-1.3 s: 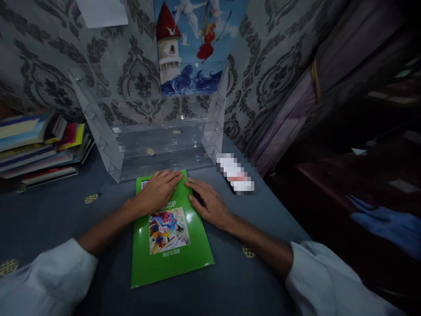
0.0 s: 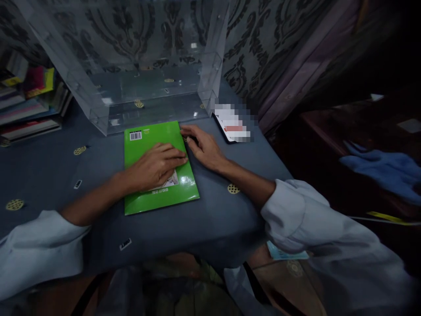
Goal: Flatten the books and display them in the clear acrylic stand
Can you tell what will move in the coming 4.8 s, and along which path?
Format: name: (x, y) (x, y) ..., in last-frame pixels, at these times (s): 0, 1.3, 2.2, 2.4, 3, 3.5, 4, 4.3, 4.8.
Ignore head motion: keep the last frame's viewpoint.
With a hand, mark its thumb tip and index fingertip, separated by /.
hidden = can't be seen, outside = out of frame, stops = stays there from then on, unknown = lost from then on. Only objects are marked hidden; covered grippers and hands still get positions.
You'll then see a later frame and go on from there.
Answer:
green paperback book: (158, 164) (158, 165) (159, 165) (158, 165) (160, 169) (159, 173) stops
left hand: (178, 166)/(190, 163) (173, 208)/(182, 199) (159, 209)/(169, 200) (153, 201)/(162, 189) (135, 146)/(141, 136) stops
right hand: (186, 139)/(177, 128) (179, 154)/(169, 145) (179, 155)/(170, 146) (179, 155)/(170, 145) (178, 155)/(170, 146) (150, 147)/(148, 132) (170, 142)/(168, 127) (170, 141)/(167, 127) (173, 139)/(169, 131)

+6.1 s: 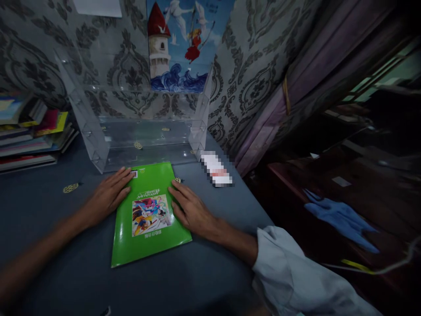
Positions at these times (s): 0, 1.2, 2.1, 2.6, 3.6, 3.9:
left hand: (128, 189)/(135, 174) (142, 184)/(145, 172) (168, 172)/(170, 166) (170, 177)/(174, 170) (176, 228)/(187, 215) (174, 251)/(192, 240)
right hand: (171, 203)/(165, 189) (168, 206)/(164, 190) (169, 207)/(165, 191) (174, 197)/(168, 182) (181, 186)/(175, 174) (178, 191)/(171, 181)

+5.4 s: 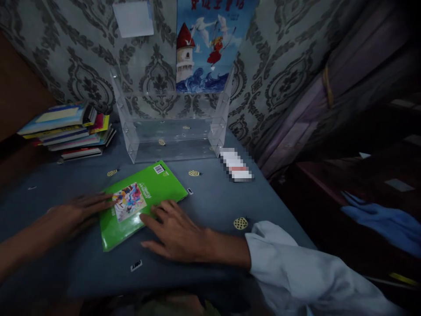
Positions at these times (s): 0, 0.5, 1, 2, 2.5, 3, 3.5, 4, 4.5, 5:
left hand: (94, 214)/(114, 206) (174, 211)/(176, 194) (174, 202)/(175, 193) (171, 195)/(170, 191) (141, 187)/(140, 177) (132, 192)/(126, 186) (135, 189)/(125, 186) (156, 226)/(156, 200) (156, 230)/(160, 210) (155, 229)/(158, 212)
right hand: (139, 249)/(142, 220) (187, 181)/(177, 177) (194, 178)/(184, 174) (197, 181)/(185, 173) (184, 200)/(175, 196) (175, 183)/(169, 176) (168, 176)/(163, 167) (168, 177)/(163, 169) (173, 201)/(163, 196) (172, 211)/(161, 207)

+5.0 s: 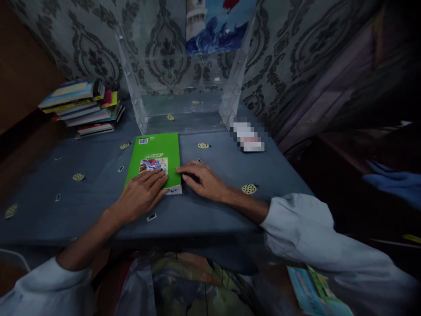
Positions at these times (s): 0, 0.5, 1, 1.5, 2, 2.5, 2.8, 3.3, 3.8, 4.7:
green paperback book: (154, 162) (154, 163) (153, 163) (154, 163) (155, 164) (156, 165) (156, 167) (154, 173) (153, 172) (154, 169)
left hand: (167, 190)/(169, 178) (165, 188)/(168, 177) (167, 191)/(170, 178) (166, 190)/(170, 178) (159, 169)/(161, 154) (161, 152)/(161, 142) (161, 151)/(161, 141) (161, 156)/(162, 145) (152, 148)/(151, 141) (177, 147)/(180, 140)
right hand: (183, 176)/(172, 173) (180, 178)/(173, 176) (176, 189)/(174, 178) (177, 194)/(173, 179) (177, 194)/(173, 178) (170, 161)/(166, 152) (172, 148)/(169, 140) (172, 155)/(168, 145) (172, 156)/(170, 145) (182, 136)/(178, 127)

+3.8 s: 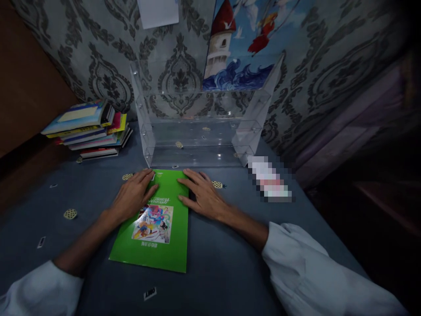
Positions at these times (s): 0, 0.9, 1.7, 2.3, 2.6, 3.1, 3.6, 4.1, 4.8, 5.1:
left hand: (156, 184)/(156, 173) (185, 188)/(188, 176) (186, 189)/(191, 177) (185, 189)/(190, 177) (183, 183)/(187, 172) (181, 183)/(186, 172) (181, 184)/(187, 175) (180, 199)/(188, 187) (173, 282)/(190, 261) (157, 288)/(174, 265)
right hand: (178, 197)/(176, 181) (192, 177)/(188, 163) (195, 177)/(189, 165) (194, 182)/(186, 170) (192, 183)/(184, 168) (189, 193)/(180, 181) (189, 227)/(176, 216) (194, 237)/(179, 234) (194, 237)/(183, 234) (187, 266)/(174, 263)

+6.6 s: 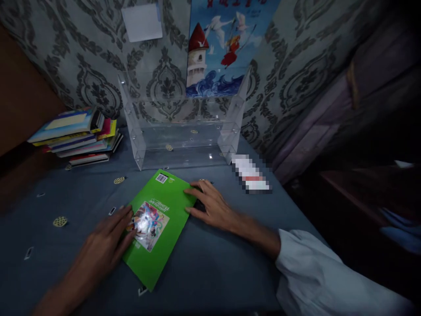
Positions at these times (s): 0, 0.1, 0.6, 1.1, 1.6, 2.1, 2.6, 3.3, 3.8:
green paperback book: (152, 219) (153, 217) (159, 191) (162, 187) stops
left hand: (133, 232)/(135, 214) (138, 224)/(139, 209) (153, 183)/(153, 173) (200, 221)/(199, 189) (201, 211)/(199, 191) (195, 212)/(199, 197) (196, 207)/(198, 199) (201, 202)/(199, 194) (199, 196)/(196, 193)
right hand: (186, 208)/(183, 192) (190, 219)/(187, 197) (197, 213)/(192, 199) (198, 211)/(195, 200) (198, 215)/(197, 200) (200, 213)/(199, 201) (201, 210)/(199, 199) (204, 204)/(198, 193) (207, 199)/(200, 190)

